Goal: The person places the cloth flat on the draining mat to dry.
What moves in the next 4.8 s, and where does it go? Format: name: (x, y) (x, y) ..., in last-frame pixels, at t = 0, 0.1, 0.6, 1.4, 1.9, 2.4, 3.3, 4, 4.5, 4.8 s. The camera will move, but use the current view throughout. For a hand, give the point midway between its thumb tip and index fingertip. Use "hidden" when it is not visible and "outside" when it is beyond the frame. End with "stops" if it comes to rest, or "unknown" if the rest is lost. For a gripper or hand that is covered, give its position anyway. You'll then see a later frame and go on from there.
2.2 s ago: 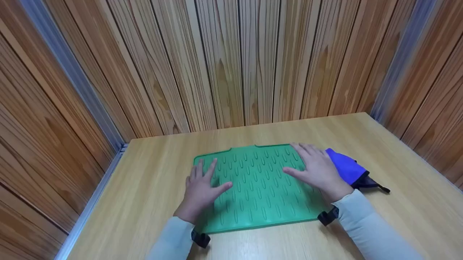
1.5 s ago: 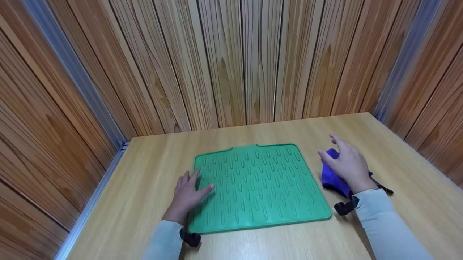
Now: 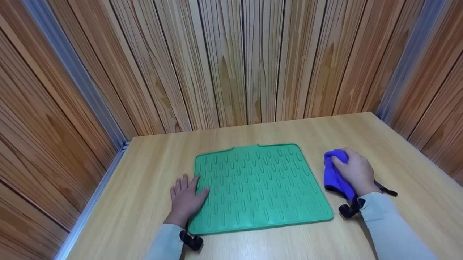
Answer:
blue cloth with black trim: (339, 174) (338, 173) (335, 166) (323, 159) (306, 156) (288, 156) (265, 160) (258, 166) (254, 173) (253, 176)
right hand: (339, 153) (340, 151) (341, 142) (332, 135) (318, 132) (298, 133) (275, 136) (265, 143) (266, 153) (265, 160)

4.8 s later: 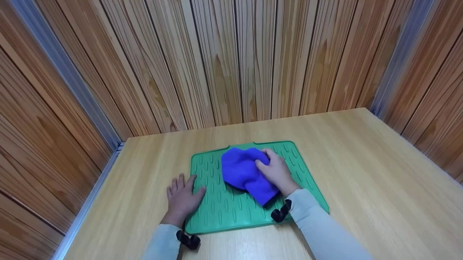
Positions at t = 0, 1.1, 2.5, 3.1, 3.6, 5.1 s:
left hand: (203, 181) (204, 179) (233, 183) (225, 187) stops
right hand: (260, 157) (267, 152) (280, 174) (290, 164) (290, 164) (295, 168)

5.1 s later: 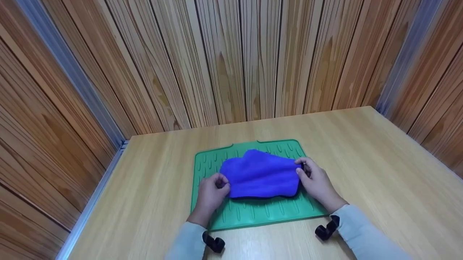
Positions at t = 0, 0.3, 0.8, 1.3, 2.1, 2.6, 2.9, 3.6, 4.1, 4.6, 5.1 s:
left hand: (230, 185) (232, 181) (228, 170) (228, 175) (229, 181) (233, 178) (232, 175) (234, 179) (235, 184) (228, 171) (227, 178)
right hand: (300, 167) (299, 167) (290, 173) (296, 166) (291, 171) (290, 173) (288, 174) (295, 166) (298, 166) (297, 159) (302, 157)

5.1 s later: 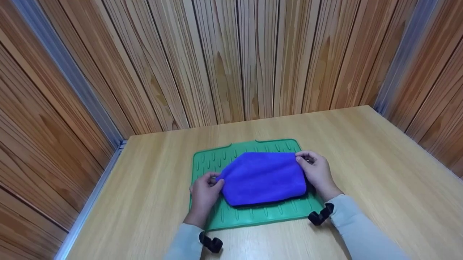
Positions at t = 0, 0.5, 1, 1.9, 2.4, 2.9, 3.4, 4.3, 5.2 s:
left hand: (225, 177) (221, 174) (224, 174) (227, 179) (228, 184) (228, 186) (246, 193) (235, 190) (221, 193)
right hand: (300, 156) (297, 156) (296, 158) (294, 172) (299, 170) (302, 168) (301, 168) (299, 171) (299, 172)

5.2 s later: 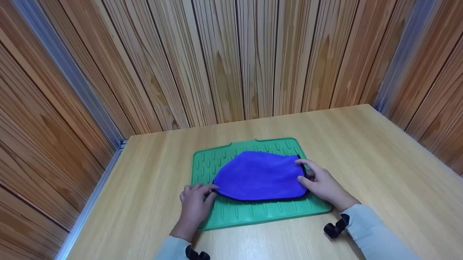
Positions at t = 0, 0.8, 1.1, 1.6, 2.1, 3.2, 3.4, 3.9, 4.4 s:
left hand: (221, 192) (218, 187) (218, 189) (219, 175) (215, 175) (214, 173) (217, 173) stops
right hand: (299, 170) (300, 162) (298, 166) (295, 154) (299, 147) (298, 151) stops

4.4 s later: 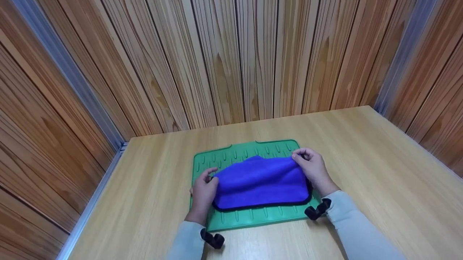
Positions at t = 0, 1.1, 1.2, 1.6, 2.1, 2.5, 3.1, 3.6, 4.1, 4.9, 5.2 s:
left hand: (220, 174) (223, 177) (224, 178) (221, 177) (219, 174) (220, 173) (218, 169) (217, 164) (216, 165) (215, 154) (218, 158)
right hand: (296, 154) (298, 158) (298, 159) (296, 156) (299, 155) (294, 157) (293, 154) (290, 152) (291, 151) (285, 142) (285, 145)

